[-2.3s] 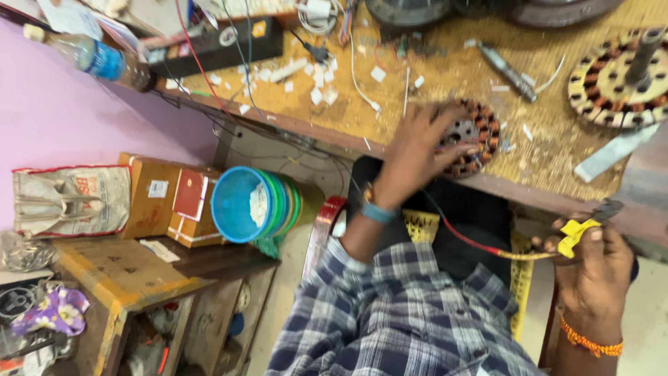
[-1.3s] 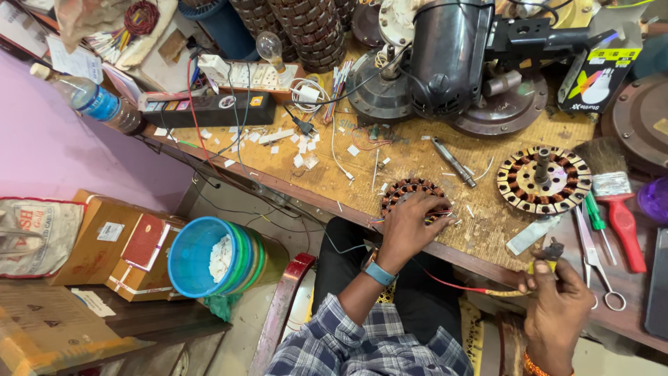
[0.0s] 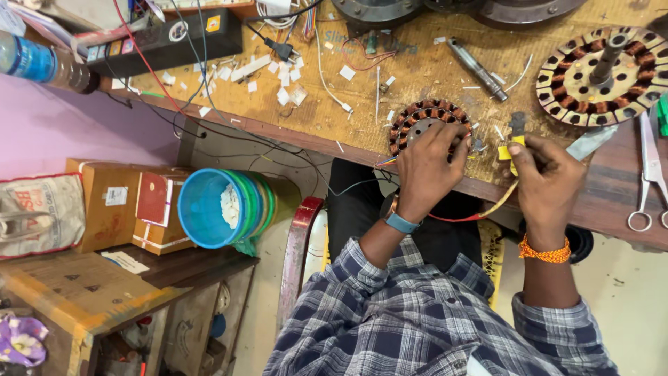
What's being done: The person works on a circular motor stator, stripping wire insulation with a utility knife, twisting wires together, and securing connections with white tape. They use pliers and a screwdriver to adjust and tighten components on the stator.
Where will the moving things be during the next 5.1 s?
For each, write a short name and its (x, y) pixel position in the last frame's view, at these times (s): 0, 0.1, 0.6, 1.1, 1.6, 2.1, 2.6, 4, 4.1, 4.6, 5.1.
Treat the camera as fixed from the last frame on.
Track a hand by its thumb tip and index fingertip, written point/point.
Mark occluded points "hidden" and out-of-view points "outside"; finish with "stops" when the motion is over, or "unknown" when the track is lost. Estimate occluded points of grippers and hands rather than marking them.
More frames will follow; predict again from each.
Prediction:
yellow-taped carbon electrode with red lead: (516, 148) (508, 144) (495, 149) stops
right hand: (514, 147)/(519, 140) (508, 143)/(514, 136) (500, 145)/(504, 145) stops

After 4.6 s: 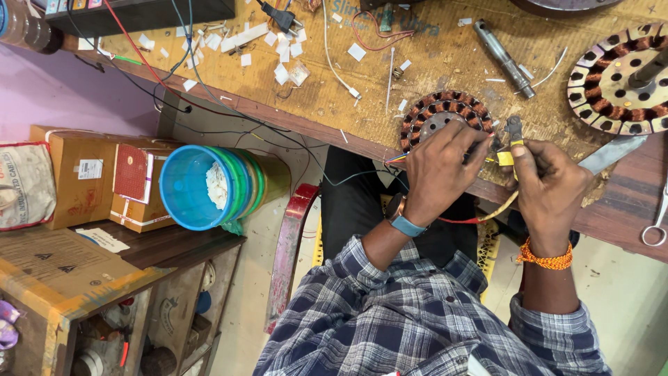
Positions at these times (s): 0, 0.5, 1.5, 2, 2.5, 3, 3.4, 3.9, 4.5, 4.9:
yellow-taped carbon electrode with red lead: (515, 151) (514, 149) (512, 151) (511, 151) (510, 150) (515, 149) (550, 150) (546, 163) (516, 171) (512, 170)
left hand: (490, 142)/(481, 139) (489, 140)/(481, 138) (488, 142)/(481, 138) (486, 141)/(478, 139) (488, 141)/(480, 139) (488, 140)/(479, 137) (489, 156)/(487, 140) (492, 154)/(488, 147) (491, 153)/(482, 152) (491, 154)/(482, 154)
right hand: (520, 147)/(519, 148) (519, 145)/(520, 146) (517, 147)/(518, 146) (516, 145)/(518, 147) (516, 145)/(516, 148) (523, 146)/(522, 144) (555, 150)/(552, 151) (546, 163)/(549, 161) (518, 170)/(523, 172) (514, 169)/(521, 170)

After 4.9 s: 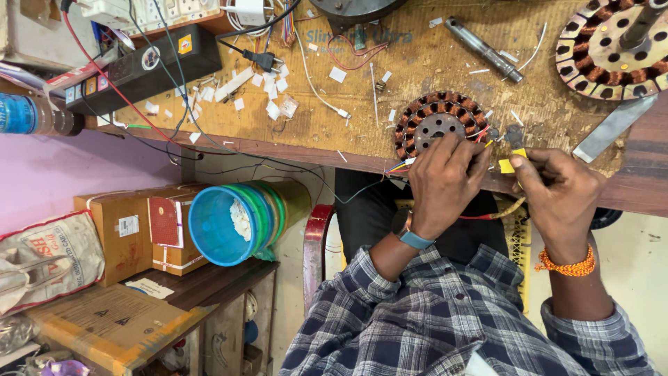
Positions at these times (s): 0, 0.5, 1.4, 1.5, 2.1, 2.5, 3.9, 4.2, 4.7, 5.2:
yellow-taped carbon electrode with red lead: (517, 160) (516, 159) (515, 159) (515, 159) (514, 159) (514, 160) (549, 174) (524, 178) stops
left hand: (488, 152)/(477, 154) (487, 154)/(477, 154) (488, 153)/(477, 154) (488, 154)/(478, 154) (488, 153)/(476, 154) (489, 154)/(475, 155) (489, 164)/(484, 157) (488, 167)/(488, 159) (492, 164)/(483, 159) (495, 165)/(483, 161)
right hand: (518, 159)/(526, 158) (517, 159)/(524, 158) (517, 160)/(524, 159) (517, 159)/(524, 158) (515, 160)/(523, 159) (514, 160)/(522, 159) (550, 174)/(550, 172) (525, 177)/(533, 177) stops

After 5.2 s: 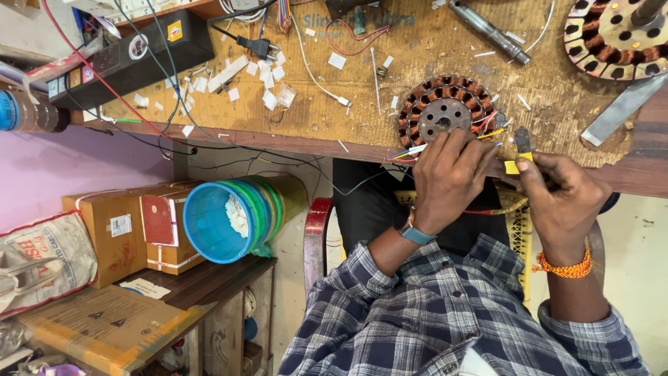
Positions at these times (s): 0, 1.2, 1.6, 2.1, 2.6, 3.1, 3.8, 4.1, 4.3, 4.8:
yellow-taped carbon electrode with red lead: (522, 162) (523, 160) (523, 159) (523, 160) (522, 159) (522, 160) (536, 157) (536, 196) (488, 206) (320, 50)
left hand: (494, 151)/(483, 148) (495, 151)/(482, 149) (496, 151)/(483, 146) (496, 150)/(482, 148) (495, 150)/(483, 148) (497, 151)/(483, 147) (500, 155)/(490, 141) (496, 226)/(490, 206) (499, 244)/(492, 222) (325, 91)/(330, 73)
right hand: (524, 161)/(531, 163) (524, 160)/(534, 161) (525, 160)/(535, 159) (524, 160)/(533, 160) (524, 160)/(533, 160) (523, 160)/(532, 160) (540, 158)/(543, 157) (549, 188)/(541, 183) (505, 203)/(495, 190) (513, 207)/(497, 196)

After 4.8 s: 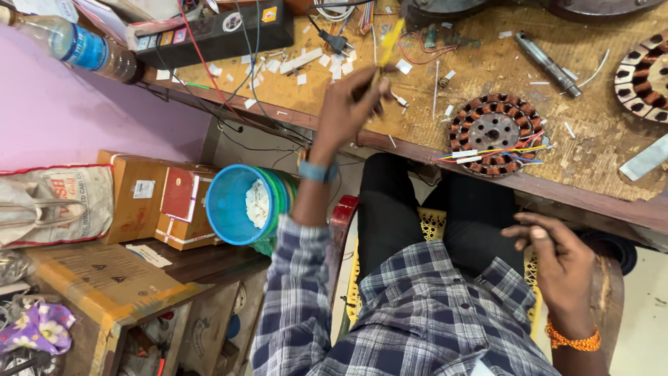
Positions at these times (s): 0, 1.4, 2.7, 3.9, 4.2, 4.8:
yellow-taped carbon electrode with red lead: (388, 47) (362, 57) stops
left hand: (386, 83)/(391, 69) (406, 178)/(409, 179) (425, 165)/(426, 154) (430, 168)/(429, 158) (423, 168)/(427, 165) (433, 174)/(427, 170)
right hand: (534, 226)/(520, 214) (569, 140)/(564, 148) (518, 190)/(516, 192) (442, 168)/(447, 162) (442, 184)/(446, 173) (440, 167)/(445, 163)

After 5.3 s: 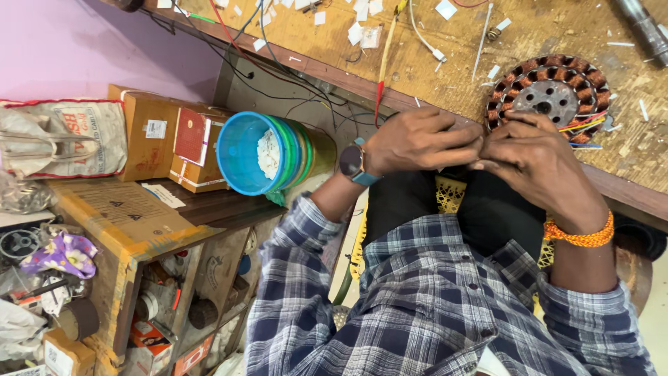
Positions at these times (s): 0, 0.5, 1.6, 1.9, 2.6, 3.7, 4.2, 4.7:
small copper-wound stator with coloured leads: (547, 100) (524, 103) (524, 103) (524, 103) (524, 103) (524, 103) (510, 90) (529, 79)
left hand: (471, 157)/(480, 148) (380, 192)/(371, 165) (488, 133)/(485, 94) (471, 107)/(465, 62) (431, 170)/(434, 153) (434, 126)/(423, 92) (470, 103)/(471, 96) (478, 97)/(489, 92)
right hand: (480, 172)/(485, 159) (497, 180)/(500, 157) (617, 148)/(607, 139) (612, 146)/(609, 142) (530, 165)/(533, 121) (524, 94)/(544, 42) (490, 119)/(487, 96) (583, 103)/(576, 92)

